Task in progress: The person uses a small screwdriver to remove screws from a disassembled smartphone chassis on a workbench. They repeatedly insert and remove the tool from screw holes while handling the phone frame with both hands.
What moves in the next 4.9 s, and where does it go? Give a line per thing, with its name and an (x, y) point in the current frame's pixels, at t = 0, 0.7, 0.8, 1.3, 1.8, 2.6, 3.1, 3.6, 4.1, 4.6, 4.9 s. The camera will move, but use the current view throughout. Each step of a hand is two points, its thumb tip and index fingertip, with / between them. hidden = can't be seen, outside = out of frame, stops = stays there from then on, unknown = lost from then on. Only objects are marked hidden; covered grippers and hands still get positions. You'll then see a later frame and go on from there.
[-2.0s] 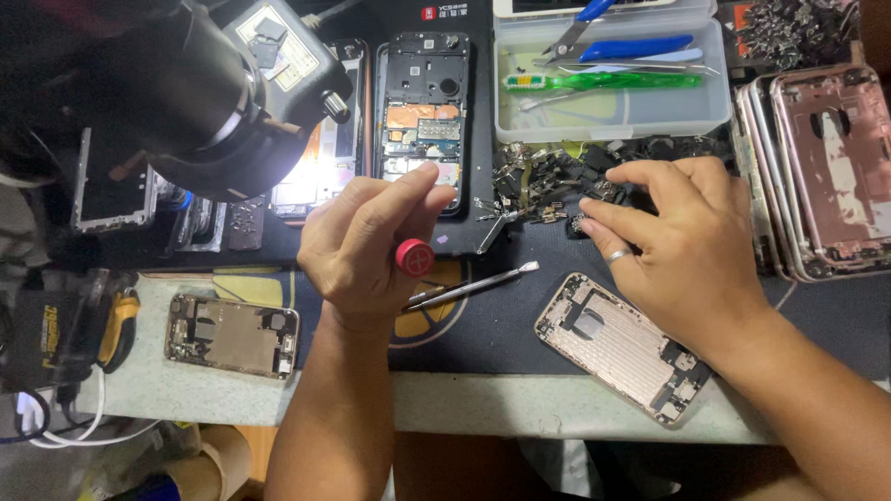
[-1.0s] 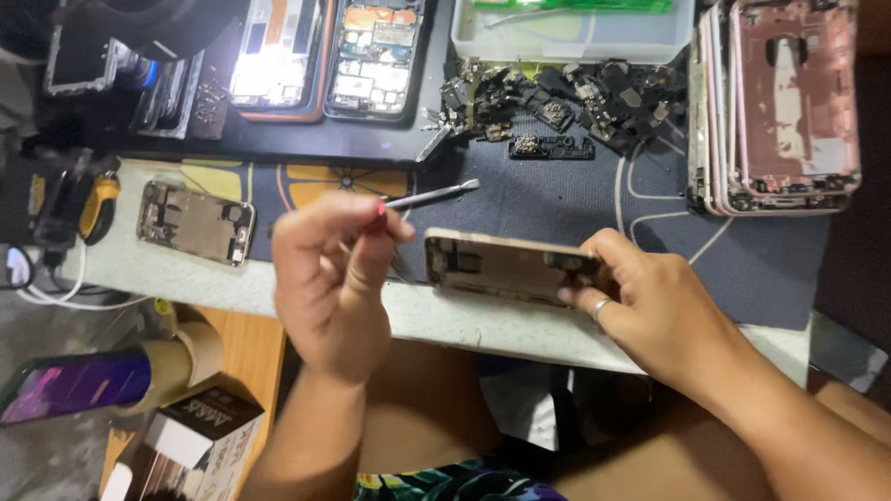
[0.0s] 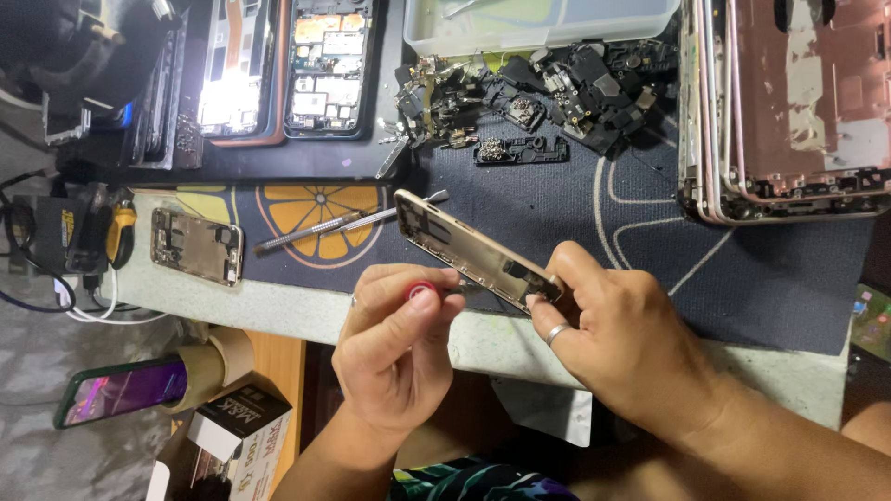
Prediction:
small red-capped screwdriver: (430, 289) (445, 264) (446, 261) (510, 233) (497, 239) (504, 246) (526, 242) (492, 232) (496, 241) hidden hidden
left hand: (450, 292)/(435, 289) (471, 268)/(448, 264) (476, 267)/(453, 262) (505, 270)/(536, 220) (517, 261)/(523, 224) (512, 259)/(523, 222) (509, 272)/(551, 237) (511, 262)/(515, 227) (504, 266)/(515, 230) (508, 264)/(511, 233) (505, 262)/(505, 233)
right hand: (535, 303)/(563, 297) (538, 303)/(562, 294) (538, 303)/(562, 295) (540, 306)/(556, 290) (539, 299)/(561, 289) (538, 291)/(563, 283) (537, 293)/(551, 276) (538, 291)/(566, 282) (540, 294)/(567, 282) (537, 292)/(562, 284) (536, 291)/(543, 244)

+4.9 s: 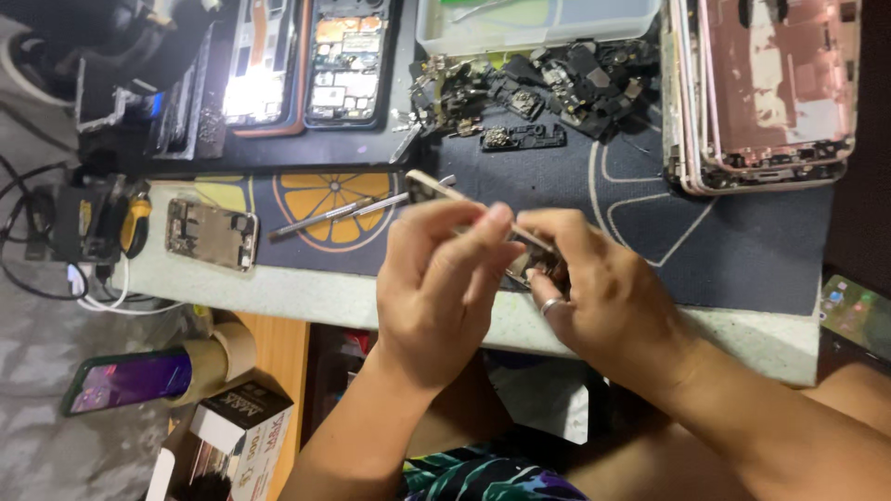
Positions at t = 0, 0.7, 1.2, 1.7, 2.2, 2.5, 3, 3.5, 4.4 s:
small red-capped screwdriver: hidden hidden hidden (433, 248) (424, 267) (471, 256) (474, 258) (493, 253) (491, 243)
left hand: (504, 240)/(504, 207) (506, 240)/(496, 203) (496, 243)/(477, 203) (459, 251)/(400, 224) (450, 262)/(421, 237) (486, 259)/(454, 235) (491, 261)/(455, 241) (509, 257)/(480, 235) (526, 254)/(509, 232)
right hand: (534, 274)/(540, 229) (537, 280)/(517, 255) (538, 278)/(512, 247) (528, 280)/(513, 248) (528, 272)/(523, 247) (573, 279)/(550, 249) (578, 283)/(552, 250) (580, 276)/(554, 243) (580, 269)/(557, 239)

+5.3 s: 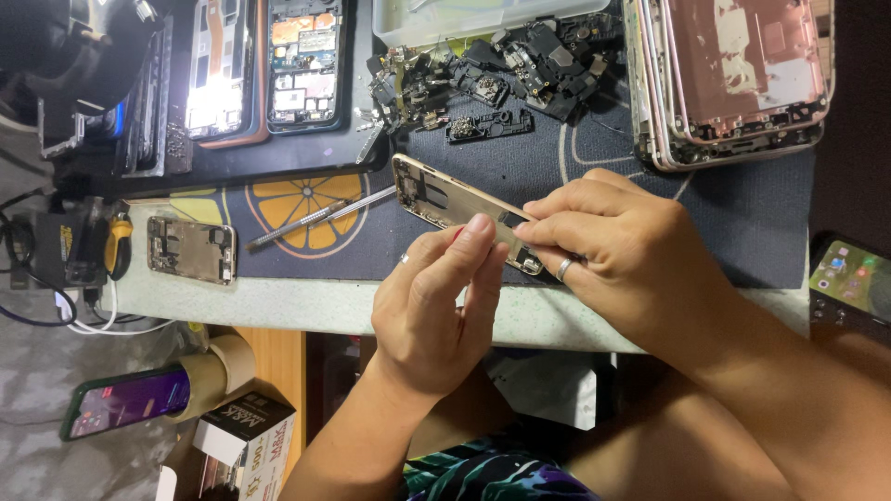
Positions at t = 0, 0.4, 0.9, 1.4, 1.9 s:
small red-capped screwdriver: (462, 232) (468, 228) (473, 226) stops
left hand: (499, 244)/(475, 221) (504, 241)/(487, 212) (507, 243)/(491, 210) (507, 241)/(492, 208) (509, 244)/(502, 207)

